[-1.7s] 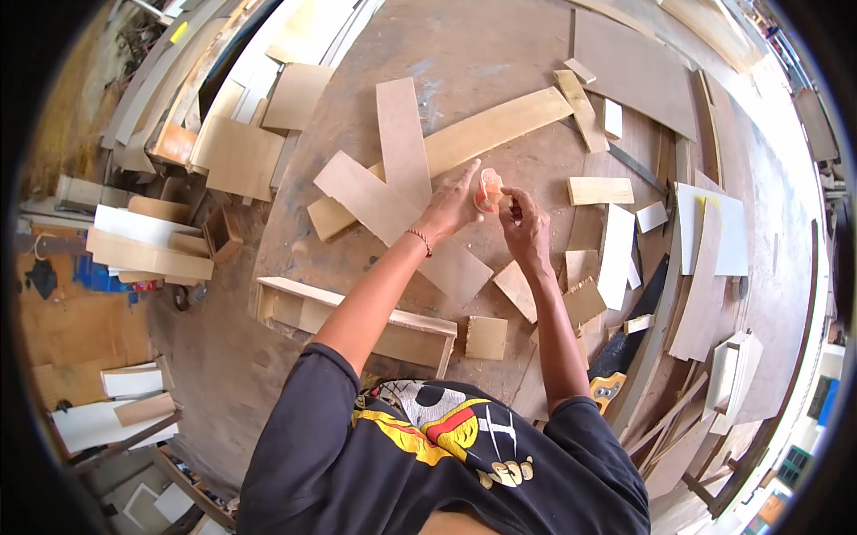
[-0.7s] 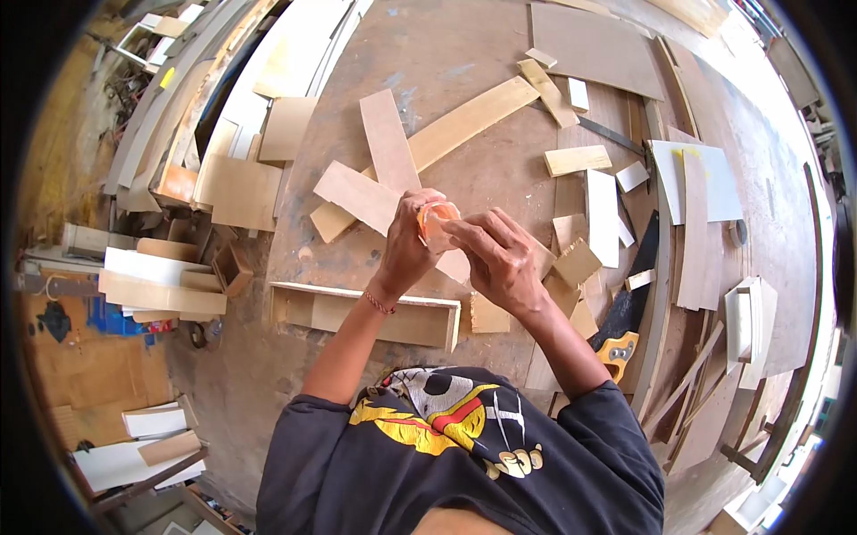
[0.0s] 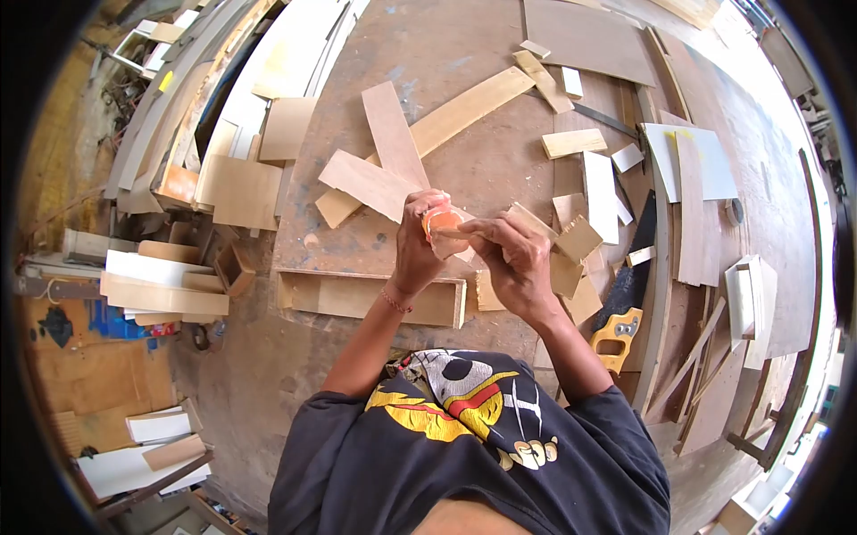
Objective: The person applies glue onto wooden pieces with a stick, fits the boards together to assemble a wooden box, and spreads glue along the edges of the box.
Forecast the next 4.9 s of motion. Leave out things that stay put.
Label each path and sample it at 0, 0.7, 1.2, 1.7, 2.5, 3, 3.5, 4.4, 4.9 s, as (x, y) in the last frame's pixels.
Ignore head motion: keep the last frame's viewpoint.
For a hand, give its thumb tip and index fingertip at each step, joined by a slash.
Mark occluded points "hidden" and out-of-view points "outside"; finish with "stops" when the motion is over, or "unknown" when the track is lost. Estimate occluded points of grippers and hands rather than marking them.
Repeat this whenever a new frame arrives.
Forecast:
orange plastic glue pouch: (446, 229) (451, 226) (455, 229) (448, 231) (457, 184) (480, 168) (478, 175) stops
flat wooden glue stick: (458, 234) (487, 229) (476, 236) (478, 227) (506, 204) (512, 219) (487, 277) (480, 257) (455, 239)
left hand: (469, 234)/(441, 200) (462, 233)/(448, 202) (480, 241)/(452, 202) (465, 227)/(443, 200) (467, 200)/(452, 175) (488, 190)/(469, 162) (411, 249)/(404, 247) (419, 332)/(408, 317) (417, 325)/(416, 311)
right hand: (472, 244)/(466, 231) (506, 228)/(503, 218) (487, 237)/(485, 227) (481, 255)/(479, 229) (542, 212)/(531, 202) (525, 243)/(521, 229) (517, 284)/(511, 278) (499, 270)/(483, 277) (473, 244)/(465, 261)

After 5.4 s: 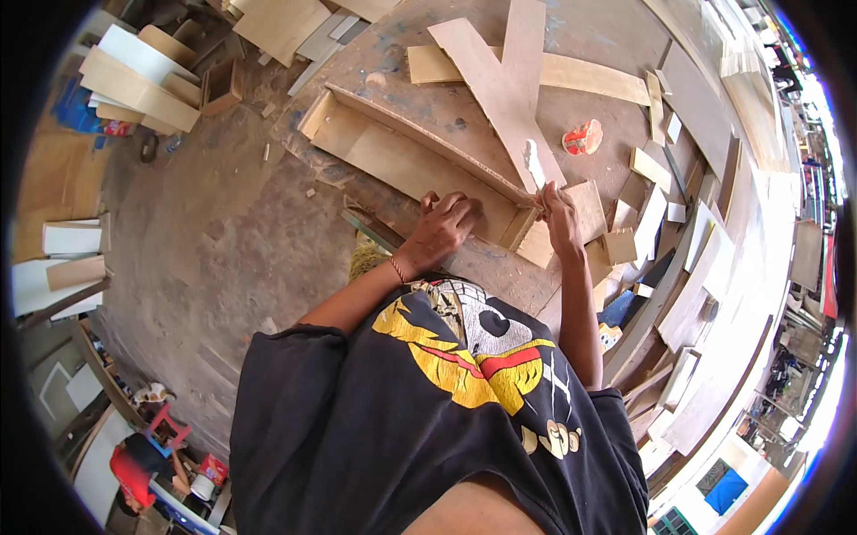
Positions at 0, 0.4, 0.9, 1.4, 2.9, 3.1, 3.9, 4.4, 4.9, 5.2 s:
flat wooden glue stick: (536, 169) (502, 124) (458, 118) (435, 89) (599, 137) (586, 204) (559, 231) (556, 225) (549, 245) (559, 223)
left hand: (468, 238)/(479, 211) (443, 226)/(446, 192) (435, 219)/(443, 190) (420, 213)/(421, 177) (556, 183)/(558, 164) (527, 218)/(524, 201) (502, 264)/(496, 242) (514, 258)/(504, 234) stops
right hand: (555, 179)/(538, 201) (522, 132)/(500, 152) (477, 127)/(464, 151) (451, 96)/(428, 121) (608, 163)/(592, 158) (602, 226)/(596, 212) (579, 259)/(579, 244) (573, 254)/(574, 238) (567, 269)/(566, 259) (576, 250)/(578, 236)

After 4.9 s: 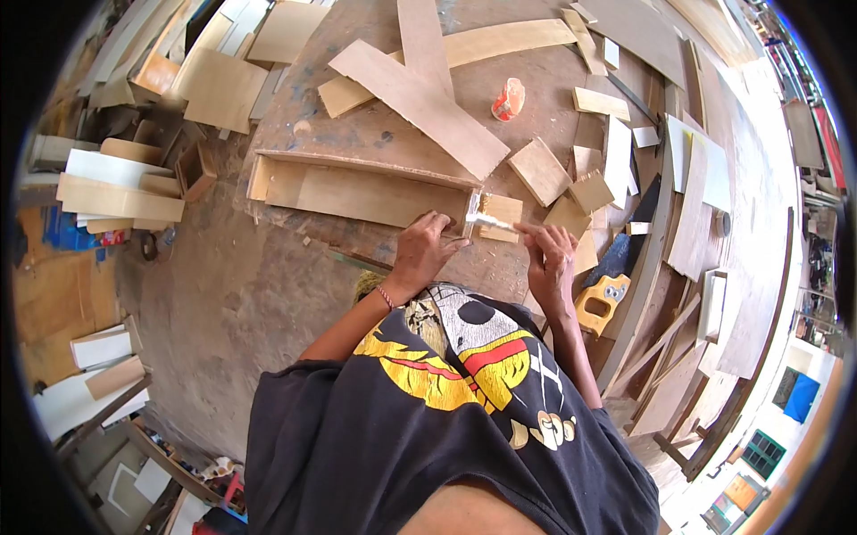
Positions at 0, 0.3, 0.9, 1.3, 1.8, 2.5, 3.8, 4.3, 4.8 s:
flat wooden glue stick: (495, 222) (497, 197) (490, 236) (494, 206) (502, 199) (493, 194) (470, 192) (502, 199) (497, 195)
left hand: (466, 244)/(450, 227) (468, 243)/(450, 226) (463, 242)/(448, 225) (465, 243)/(449, 226) (462, 241)/(448, 224) (425, 215)/(432, 190) (409, 207)/(430, 169) stops
right hand: (524, 240)/(518, 230) (526, 217)/(521, 203) (523, 247)/(515, 238) (523, 223)/(519, 213) (534, 217)/(529, 206) (513, 224)/(514, 202) (481, 221)/(485, 203) (505, 234)/(513, 217) (507, 225)/(512, 211)

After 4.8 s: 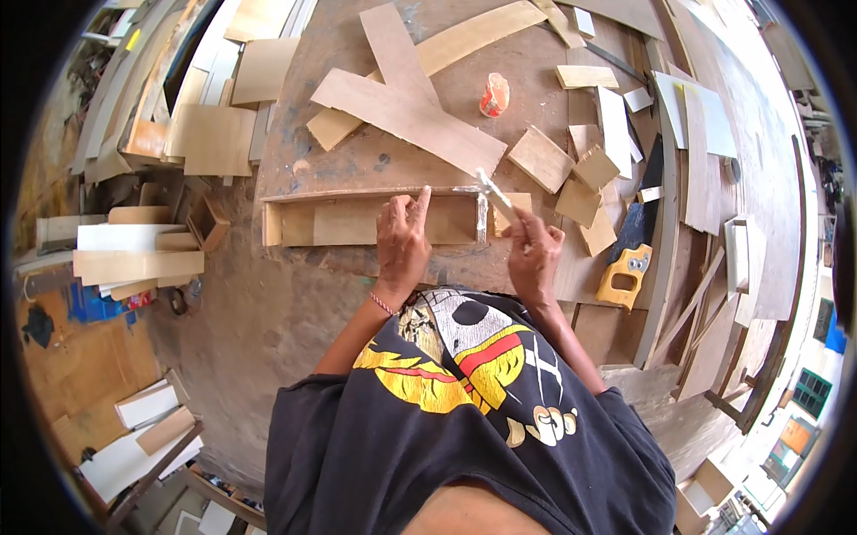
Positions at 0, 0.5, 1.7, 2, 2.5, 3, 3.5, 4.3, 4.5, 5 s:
flat wooden glue stick: (498, 197) (482, 193) (487, 219) (483, 202) (455, 193) (453, 195) (429, 194) (444, 187) (411, 193) (425, 192)
left hand: (416, 222)/(427, 187) (467, 254)/(452, 237) (469, 247)/(451, 239) (428, 238)/(422, 230) (371, 198)/(378, 185) (359, 198)/(369, 189) (360, 195)/(370, 189) (355, 196)/(360, 187) (352, 196)/(357, 187) (334, 194)/(337, 188)
right hand: (514, 224)/(517, 210) (519, 193)/(515, 189) (518, 223)/(517, 220) (510, 229)/(502, 220) (451, 228)/(462, 219) (442, 231)/(452, 223) (422, 232)/(429, 221) (444, 226)/(450, 214) (415, 232)/(417, 218) (424, 229)/(428, 219)

